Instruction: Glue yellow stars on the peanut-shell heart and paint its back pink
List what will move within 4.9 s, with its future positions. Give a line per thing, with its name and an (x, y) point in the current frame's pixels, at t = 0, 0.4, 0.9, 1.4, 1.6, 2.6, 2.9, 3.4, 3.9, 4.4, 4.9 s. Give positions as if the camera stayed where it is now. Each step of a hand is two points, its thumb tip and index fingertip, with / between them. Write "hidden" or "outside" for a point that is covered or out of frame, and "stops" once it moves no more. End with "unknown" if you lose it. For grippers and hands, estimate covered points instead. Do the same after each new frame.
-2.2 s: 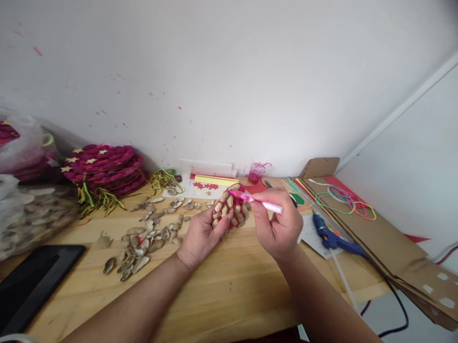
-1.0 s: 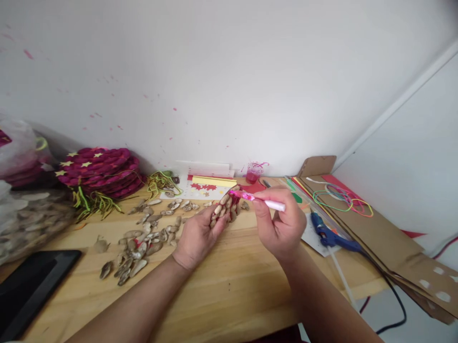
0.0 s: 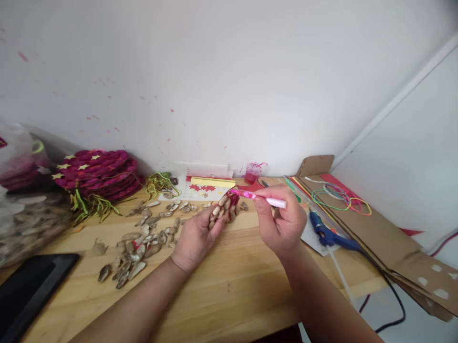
right hand: (256, 199)/(257, 196) (265, 190)/(263, 189) (263, 194)/(261, 192) (260, 195)/(260, 193) (261, 195)/(260, 193) (263, 190)/(262, 189) (263, 189)/(260, 189) (262, 189)/(260, 189) (256, 193)/(255, 192) (250, 197)/(249, 195) (252, 195)/(251, 193)

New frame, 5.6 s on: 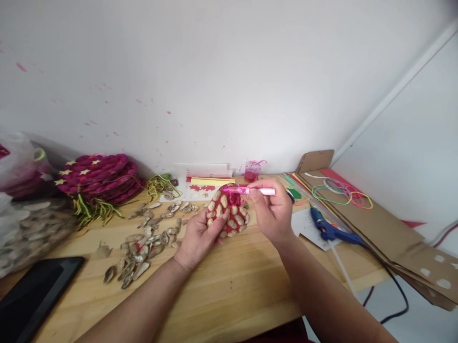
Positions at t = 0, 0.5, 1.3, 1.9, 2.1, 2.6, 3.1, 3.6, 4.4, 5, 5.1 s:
peanut-shell heart: (228, 212) (228, 212) (229, 213) (230, 214) (231, 216) (232, 216) (231, 212) (226, 207) (223, 205) stops
pink and white paintbrush: (248, 191) (255, 187) (256, 187) (260, 185) (259, 184) (263, 183) stops
left hand: (229, 214)/(224, 221) (231, 214)/(224, 223) (229, 214)/(222, 222) (232, 214)/(223, 222) (232, 216)/(223, 224) (233, 216)/(224, 225) (233, 217)/(224, 225) (225, 216)/(224, 218) (221, 214)/(222, 214) stops
right hand: (254, 189)/(252, 187) (258, 184)/(255, 185) (260, 183)/(257, 184) (263, 180)/(262, 183) (265, 178)/(262, 181) stops

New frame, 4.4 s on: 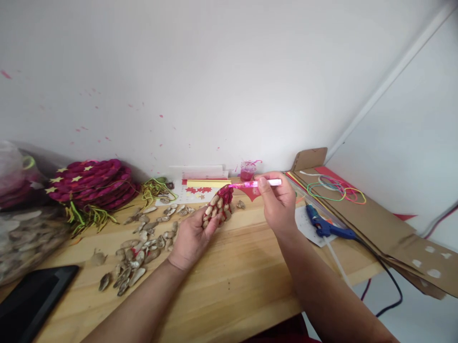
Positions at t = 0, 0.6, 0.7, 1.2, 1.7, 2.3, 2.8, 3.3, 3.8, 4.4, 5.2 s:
peanut-shell heart: (219, 206) (219, 204) (219, 204) (219, 204) (219, 203) (218, 205) (220, 208) (221, 212) (221, 213) (222, 216) (223, 220)
pink and white paintbrush: (255, 184) (255, 183) (257, 183) (255, 185) (257, 183) (257, 183) (252, 189) (248, 192) (244, 194) (248, 186) (243, 188)
left hand: (217, 216)/(218, 215) (216, 215)/(217, 213) (216, 215)/(217, 213) (216, 214)/(216, 215) (216, 214)/(216, 216) (216, 216)/(217, 218) (219, 215)/(216, 221) (223, 214)/(217, 220) (222, 213)/(213, 220) (220, 214)/(211, 224) (220, 214)/(211, 226)
right hand: (259, 177)/(257, 181) (259, 178)/(257, 182) (260, 179)/(258, 182) (261, 178)/(259, 181) (262, 176)/(259, 180) (264, 176)/(260, 180) (251, 188)/(249, 188) (247, 192)/(245, 192) (244, 194)/(241, 193) (249, 185)/(248, 187) (246, 183)/(246, 186)

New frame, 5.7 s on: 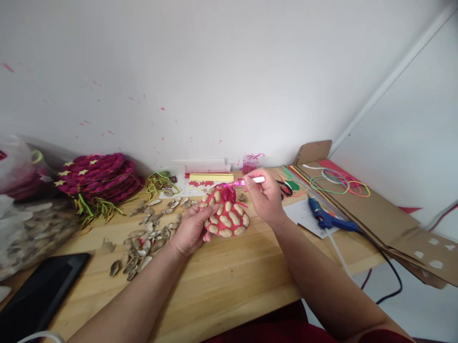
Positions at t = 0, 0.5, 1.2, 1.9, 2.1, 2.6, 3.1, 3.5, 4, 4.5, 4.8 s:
right hand: (246, 177)/(246, 181) (243, 181)/(243, 185) (239, 185)/(239, 187) (242, 182)/(243, 185) (243, 181)/(244, 184) (242, 181)/(243, 185) (242, 181)/(242, 185) (241, 181)/(242, 185) (243, 180)/(244, 184) (243, 181)/(244, 183) (240, 183)/(241, 187)

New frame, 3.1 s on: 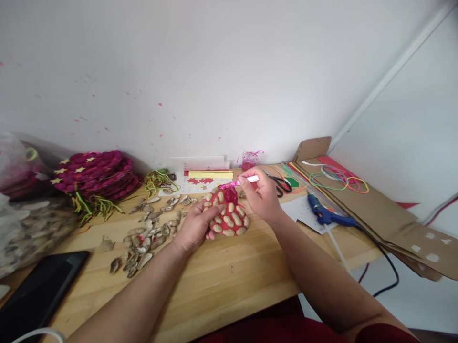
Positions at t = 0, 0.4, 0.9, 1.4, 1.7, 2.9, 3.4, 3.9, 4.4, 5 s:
pink and white paintbrush: (240, 182) (239, 183) (242, 181) (242, 181) (240, 183) (232, 188) (234, 186) (238, 184) (236, 185) (235, 188)
right hand: (242, 178)/(242, 182) (241, 178)/(242, 182) (243, 177)/(244, 181) (243, 178)/(244, 181) (241, 181)/(241, 184) (232, 188)/(231, 191) (235, 186)/(235, 188) (237, 183)/(238, 186) (238, 183)/(238, 185) (234, 187)/(234, 189)

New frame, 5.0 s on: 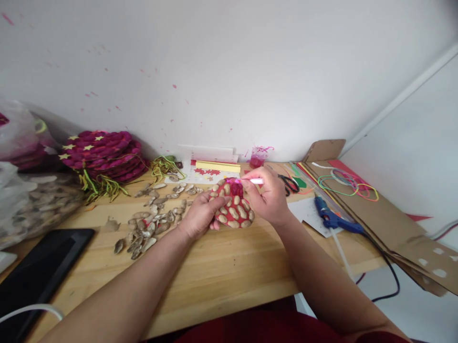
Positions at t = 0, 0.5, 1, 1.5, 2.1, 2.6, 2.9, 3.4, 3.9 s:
pink and white paintbrush: (245, 181) (244, 181) (273, 147) (264, 150) (273, 151) (251, 183) (254, 186) (257, 183) (255, 187)
right hand: (244, 180)/(243, 182) (243, 181)/(243, 184) (276, 140)/(276, 144) (260, 147)/(263, 152) (276, 143)/(278, 149) (257, 177)/(256, 181) (257, 185)/(256, 183) (262, 180)/(260, 182) (262, 182)/(260, 184)

